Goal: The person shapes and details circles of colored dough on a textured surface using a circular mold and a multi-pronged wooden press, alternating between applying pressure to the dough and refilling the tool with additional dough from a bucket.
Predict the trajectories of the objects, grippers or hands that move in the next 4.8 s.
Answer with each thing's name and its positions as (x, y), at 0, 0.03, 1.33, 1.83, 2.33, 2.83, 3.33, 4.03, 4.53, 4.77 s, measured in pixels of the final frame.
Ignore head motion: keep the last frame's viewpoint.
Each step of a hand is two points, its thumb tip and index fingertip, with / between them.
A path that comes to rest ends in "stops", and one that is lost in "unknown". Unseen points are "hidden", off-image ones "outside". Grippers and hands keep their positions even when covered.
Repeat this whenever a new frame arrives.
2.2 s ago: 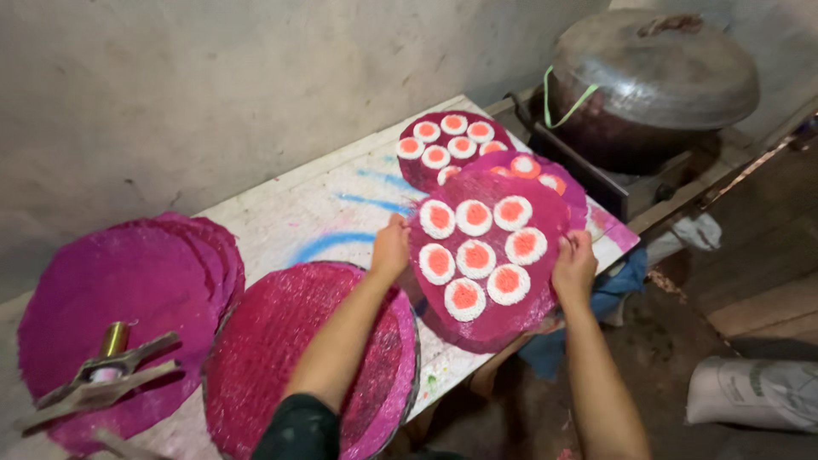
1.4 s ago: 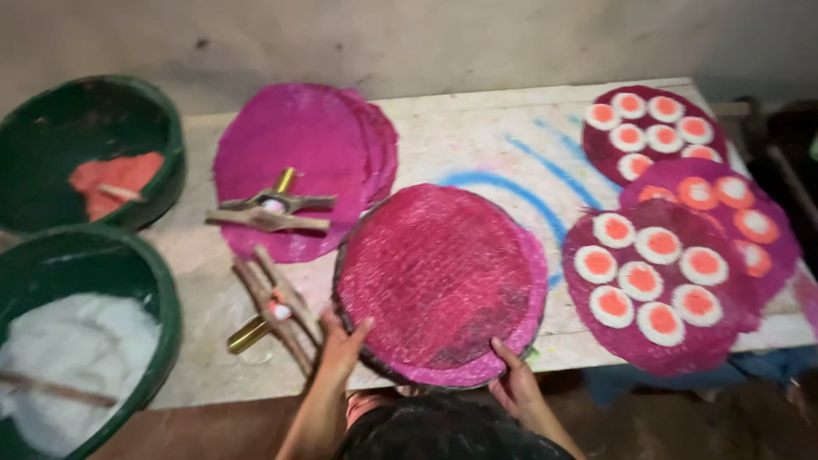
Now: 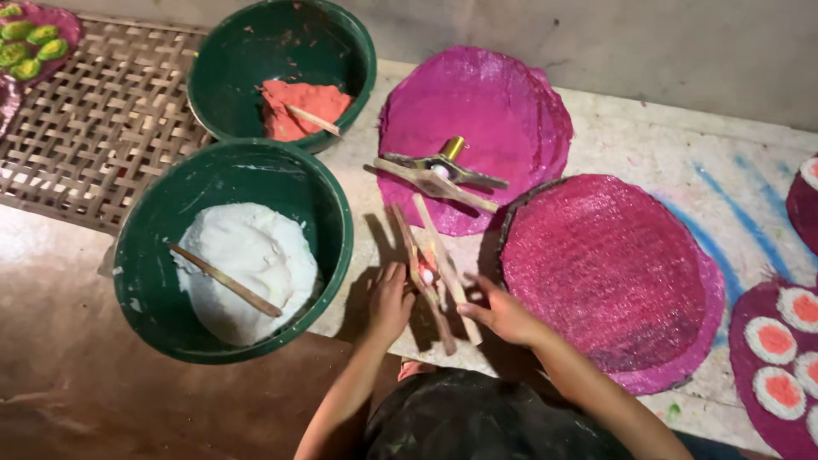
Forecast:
wooden press with brass nozzle and orange dough: (431, 273) (428, 267) (627, 257) (581, 212) (585, 220) (580, 228) (731, 272) (760, 413) (672, 440) (399, 286)
thin white ring mold: hidden hidden (553, 267) (553, 267) (553, 267) (553, 267) (550, 276) (562, 226) stops
left hand: (411, 291)/(406, 264) (411, 290)/(407, 260) (534, 200)/(570, 201) (472, 170)/(501, 189) (487, 179)/(507, 201) (480, 178)/(501, 203) (548, 306)/(553, 235) (601, 413)/(628, 395) (501, 401)/(508, 386) (361, 303)/(392, 294)
right hand: (462, 302)/(464, 277) (459, 303)/(457, 283) (672, 323)/(625, 347) (606, 261)/(609, 301) (606, 263)/(610, 277) (596, 272)/(599, 299) (791, 342)/(718, 360) outside/(700, 414) outside (578, 301)/(577, 281)

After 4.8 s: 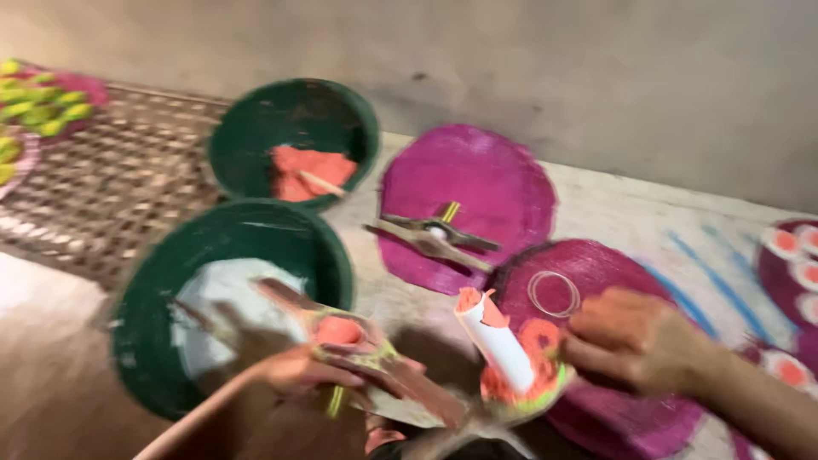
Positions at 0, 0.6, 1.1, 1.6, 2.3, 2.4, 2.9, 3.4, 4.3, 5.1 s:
wooden press with brass nozzle and orange dough: (415, 371) (173, 162) (208, 161) (192, 152) (234, 184) (222, 181) (237, 192) (225, 191) (228, 172) (200, 144)
flat spatula stick with orange dough: (322, 184) (287, 171) (303, 180) (305, 190) (310, 162) (319, 153) (314, 169) (325, 162) (309, 167) (319, 177)
left hand: (356, 376)/(386, 364) (197, 176)/(192, 173) (230, 173)/(226, 170) (212, 167)/(206, 161) (253, 196)/(249, 182) (233, 187)/(234, 190) (253, 204)/(248, 190) (232, 190)/(232, 187) (242, 189)/(227, 152) (233, 165)/(175, 118)
right hand: (567, 366)/(564, 347) (280, 183)/(279, 165) (296, 193)/(280, 181) (307, 184)/(285, 185) (268, 180)/(259, 175) (293, 163)/(281, 157) (261, 178)/(265, 172) (277, 172)/(275, 168) (240, 169)/(244, 165) (297, 178)/(285, 158)

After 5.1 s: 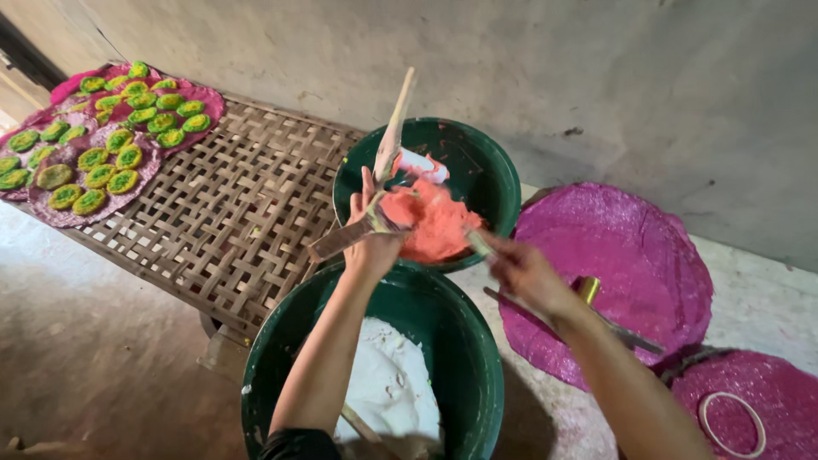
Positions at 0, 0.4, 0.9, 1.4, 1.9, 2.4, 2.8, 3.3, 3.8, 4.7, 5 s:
round tray lined with crimson mesh mats: (744, 409) (744, 409) (744, 409) (744, 409) (744, 409) outside outside stops
wooden press with brass nozzle and orange dough: (381, 204) (382, 187) (484, 266) outside outside outside outside outside outside outside outside
thin white ring mold: (732, 424) (732, 424) (732, 424) (732, 424) (732, 424) (732, 424) outside outside stops
flat spatula stick with orange dough: (492, 253) (457, 254) (438, 247) stops
left hand: (410, 231)/(363, 174) (388, 206)/(351, 163) (457, 320)/(483, 296) outside/(548, 441) outside (653, 431)/(664, 398) outside (766, 423)/outside (761, 408)/(795, 395) (705, 379)/(721, 384) (706, 354)/(728, 368)
right hand: (487, 265)/(471, 235) (464, 266)/(449, 245) (557, 215)/(538, 157) outside outside outside outside outside outside outside outside

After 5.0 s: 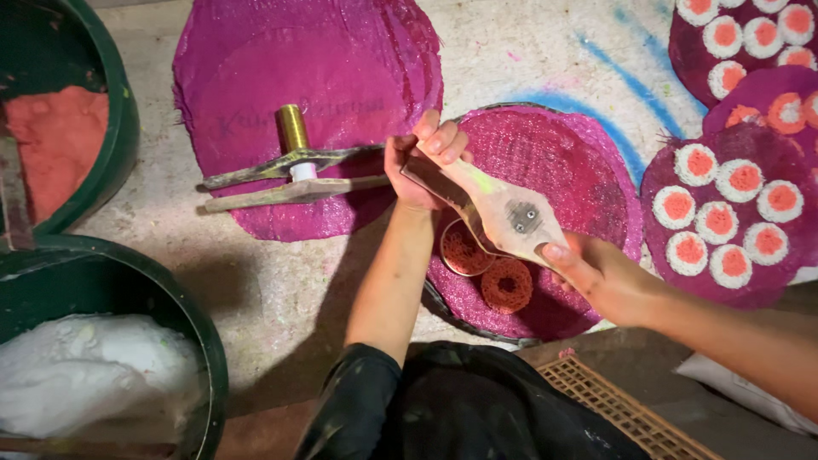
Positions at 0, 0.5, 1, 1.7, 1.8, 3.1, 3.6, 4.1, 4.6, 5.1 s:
wooden press with brass nozzle and orange dough: (501, 215) (527, 251) (655, 254) (538, 204) (521, 180) (557, 185) (670, 208) (695, 223) (692, 225) (707, 227)
thin white ring mold: (468, 248) (468, 248) (478, 239) (486, 193) (486, 193) (486, 193) (501, 191) (509, 192) stops
left hand: (395, 137)/(420, 140) (416, 167)/(472, 166) (476, 276)/(474, 195) (412, 100)/(467, 120) (398, 87)/(432, 109) (462, 126)/(485, 126) (496, 219)/(487, 154) (504, 224)/(511, 162) (508, 221)/(516, 189) (508, 203)/(494, 134)
right hand: (549, 245)/(555, 272) (598, 279)/(579, 307) (742, 309)/(617, 277) (593, 217)/(569, 263) (574, 195)/(571, 246) (619, 207)/(611, 241) (732, 265)/(637, 247) (747, 278)/(654, 253) (743, 281)/(653, 257) (741, 290)/(654, 269)

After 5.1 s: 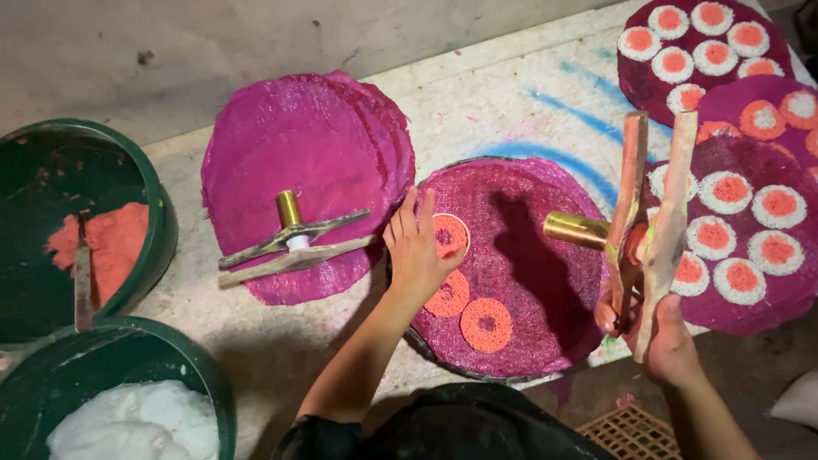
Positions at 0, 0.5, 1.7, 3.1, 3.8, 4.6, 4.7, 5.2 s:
wooden press with brass nozzle and orange dough: (639, 240) (656, 233) (482, 184) (656, 236) (439, 448) outside outside outside
thin white ring mold: (444, 238) (473, 197) (466, 203) (486, 205) (469, 322) hidden hidden hidden
left hand: (461, 248)/(428, 193) (489, 223)/(461, 158) (409, 145)/(417, 158) (498, 230)/(466, 166) (470, 453)/(492, 441) outside outside outside
right hand: (682, 296)/(609, 289) (691, 296)/(624, 283) (515, 186)/(534, 206) (701, 286)/(647, 300) outside/(520, 416) outside outside (62, 259)/(80, 250)

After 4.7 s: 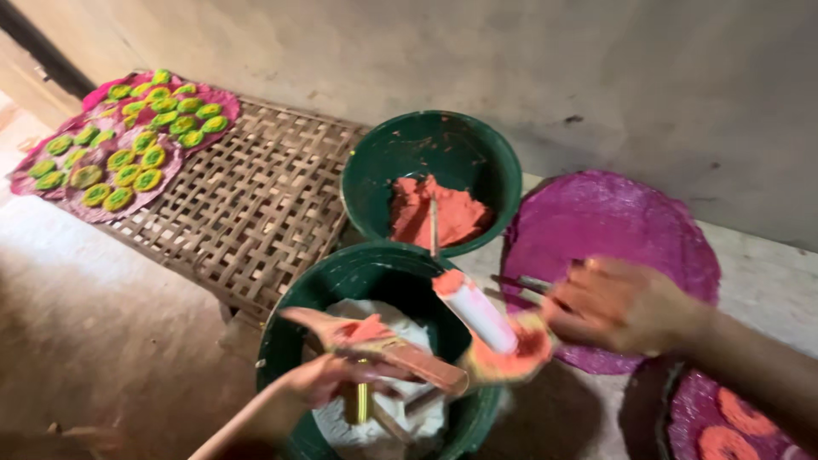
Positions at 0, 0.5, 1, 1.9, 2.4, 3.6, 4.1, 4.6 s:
wooden press with brass nozzle and orange dough: (428, 351) (343, 225) (355, 206) (391, 264) (372, 264) (407, 269) (393, 282) (386, 282)
flat spatula stick with orange dough: (433, 226) (445, 226) (512, 230) (521, 255) (516, 272) (515, 261) (515, 259) (528, 271)
left hand: (375, 372)/(412, 343) (360, 254)/(357, 247) (364, 212)/(335, 179) (413, 289)/(408, 259) (388, 277)/(375, 248) (416, 286)/(409, 253) (409, 304)/(398, 266) (401, 301)/(393, 255)
right hand: (557, 313)/(543, 308) (436, 214)/(443, 214) (506, 226)/(486, 228) (524, 269)/(482, 252) (519, 291)/(485, 268) (472, 278)/(451, 271) (488, 282)/(475, 271) (488, 293)/(475, 278)

